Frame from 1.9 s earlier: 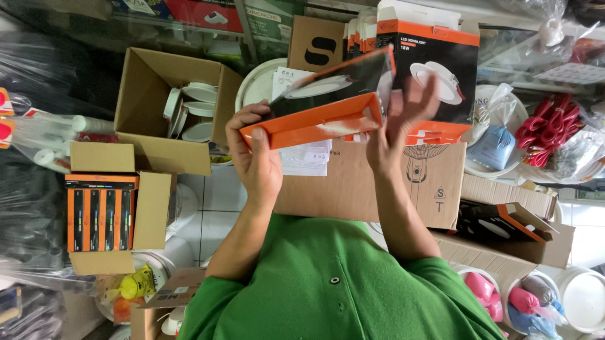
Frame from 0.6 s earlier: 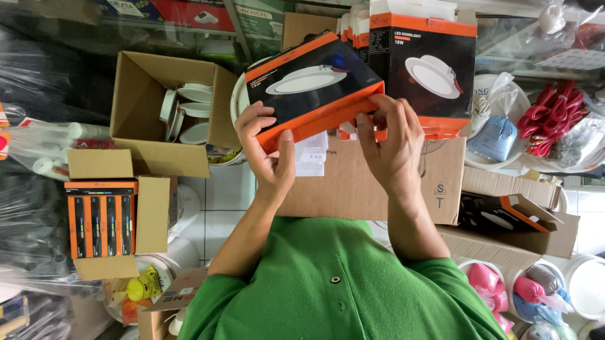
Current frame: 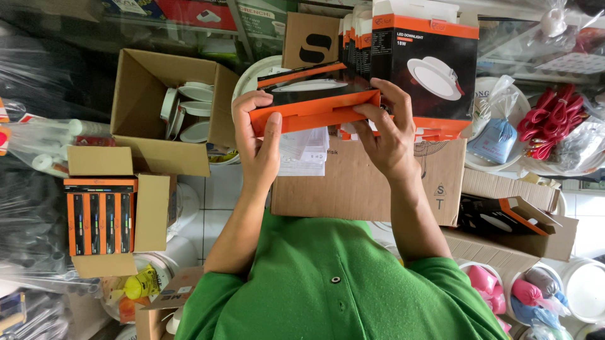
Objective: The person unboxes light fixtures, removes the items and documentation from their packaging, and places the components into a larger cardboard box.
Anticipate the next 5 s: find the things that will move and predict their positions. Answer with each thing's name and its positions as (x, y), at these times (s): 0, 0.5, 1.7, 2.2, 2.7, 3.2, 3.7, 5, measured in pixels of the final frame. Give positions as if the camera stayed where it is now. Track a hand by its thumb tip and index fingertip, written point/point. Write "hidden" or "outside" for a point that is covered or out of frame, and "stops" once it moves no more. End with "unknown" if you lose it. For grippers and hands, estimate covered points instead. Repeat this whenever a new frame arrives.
black and orange LED downlight box: (315, 97) (306, 100) (317, 100) (317, 97) (317, 97) (316, 95) (318, 95) (336, 117)
left hand: (276, 115)/(267, 102) (268, 98)/(260, 82) (287, 106)/(277, 86) (291, 105)/(283, 86) (287, 102)/(279, 82) (303, 118)/(273, 77) (300, 131)/(266, 82) (291, 105)/(296, 87)
right hand: (354, 117)/(361, 107) (353, 129)/(366, 114) (364, 129)/(372, 114) (370, 126)/(372, 112) (363, 124)/(386, 105) (367, 121)/(379, 103) (379, 114)/(392, 97) (367, 159)/(382, 130)

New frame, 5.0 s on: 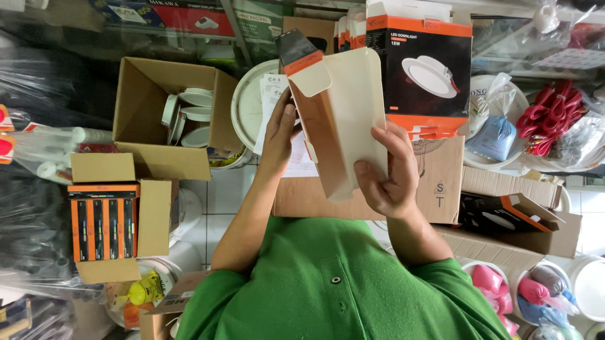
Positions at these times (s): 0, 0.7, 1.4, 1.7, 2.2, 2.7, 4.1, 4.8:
black and orange LED downlight box: (333, 118) (332, 130) (318, 145) (330, 136) (331, 120) (273, 87) (270, 120) (284, 133)
white instruction leaflet: hidden hidden hidden hidden hidden hidden (345, 118) (374, 135)
left hand: (288, 107)/(292, 88) (273, 99)/(289, 82) (253, 91)/(277, 82) (259, 94)/(265, 78) (255, 99)/(256, 86) (197, 106)/(194, 89) (215, 116)/(227, 100) (220, 115)/(222, 95)
right hand: (364, 159)/(378, 130) (366, 174)/(380, 144) (358, 183)/(365, 158) (374, 172)/(388, 140) (396, 142)/(410, 109) (352, 132)/(372, 93) (362, 146)/(363, 137) (409, 163)/(419, 153)

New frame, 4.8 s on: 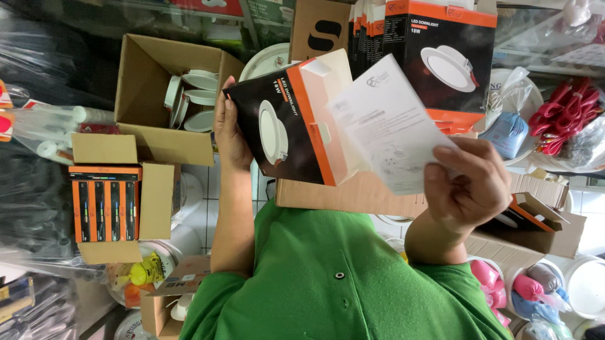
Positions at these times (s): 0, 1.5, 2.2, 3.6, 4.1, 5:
black and orange LED downlight box: (293, 121) (296, 133) (253, 142) (99, 173) (128, 136) (142, 118)
left hand: (228, 99)/(230, 78) (230, 113)/(235, 95) (184, 140)/(187, 130) (66, 170)/(91, 161) (64, 138)/(91, 133) (98, 120)/(121, 124)
right hand: (428, 156)/(440, 145) (345, 161)/(339, 136) (308, 160)/(300, 124) (117, 166)/(85, 161) (116, 75)/(106, 62) (168, 84)/(166, 68)

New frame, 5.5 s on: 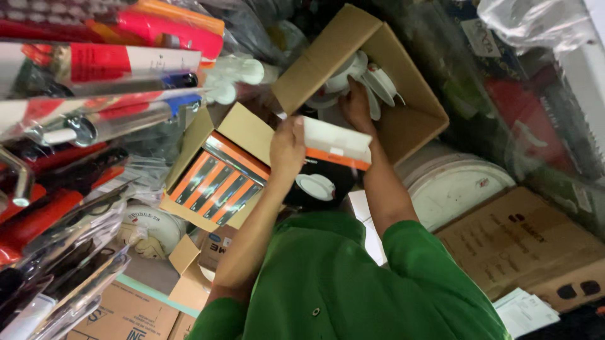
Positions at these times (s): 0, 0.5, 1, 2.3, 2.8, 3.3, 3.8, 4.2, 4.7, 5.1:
black and orange LED downlight box: (326, 161) (332, 170) (332, 168) (337, 188) (342, 253) (348, 298) outside outside outside outside
round white LED downlight: hidden (386, 93) (389, 96) (458, 218) (428, 293) (413, 322) outside outside outside outside
left hand: (299, 120)/(302, 126) (309, 124)/(310, 126) (310, 122)/(312, 126) (325, 163)/(326, 152) (342, 227)/(347, 215) (376, 265)/(379, 254) outside outside outside outside
right hand: (337, 91)/(346, 63) (351, 82)/(355, 71) (371, 88)/(369, 80) (546, 248)/(541, 249) (500, 325)/(491, 334) outside outside outside outside outside

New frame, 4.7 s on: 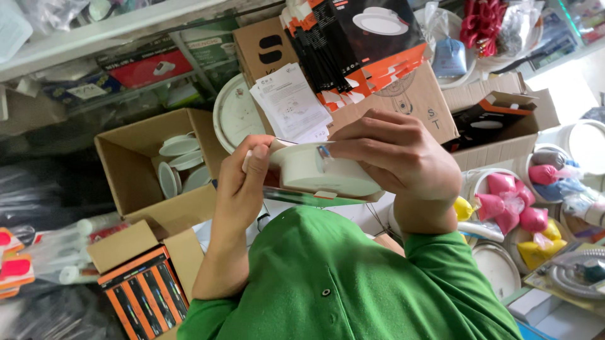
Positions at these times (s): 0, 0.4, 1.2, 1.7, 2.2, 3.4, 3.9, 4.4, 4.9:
black and orange LED downlight box: (317, 184) (320, 173) (335, 177) (338, 174) (335, 171) (329, 164) (330, 163) (342, 172) (340, 175)
round white LED downlight: (326, 170) (324, 171) (325, 181) (330, 182) (325, 179) (317, 178) (315, 179) (332, 179) hidden
left hand: (261, 146)/(281, 148) (285, 159)/(298, 154) (271, 157)/(291, 154) (316, 179)/(287, 147) (298, 171)/(284, 147) (298, 174)/(283, 149) (298, 174)/(286, 154) (300, 177)/(279, 156) (301, 177)/(298, 165)
right hand: (352, 159)/(335, 149) (340, 163)/(326, 147) (362, 172)/(374, 155) (391, 168)/(398, 156) (354, 188)/(349, 177) (349, 185)/(327, 167) (343, 182)/(322, 169) (382, 171)/(383, 145) (393, 182)/(385, 167)

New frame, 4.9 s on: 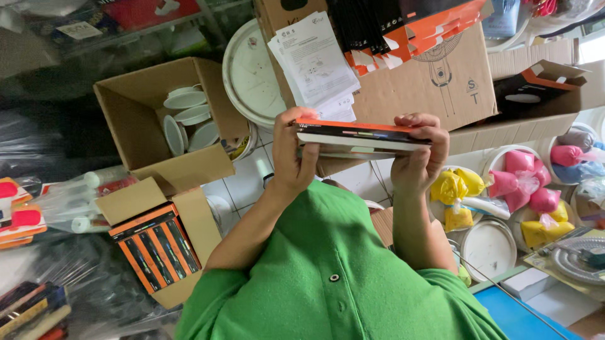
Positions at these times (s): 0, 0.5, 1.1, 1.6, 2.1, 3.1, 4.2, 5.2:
left hand: (315, 138)/(313, 124) (316, 136)/(311, 115) (314, 138)/(320, 131) (313, 140)/(317, 132) (313, 141)/(319, 132) (325, 139)/(316, 128) (332, 153)/(316, 140) (332, 168)/(309, 132)
right hand: (423, 152)/(417, 133) (413, 136)/(410, 131) (405, 140)/(410, 132) (406, 138)/(411, 133) (401, 148)/(406, 140) (357, 147)/(365, 145) (386, 152)/(426, 121) (403, 169)/(420, 128)

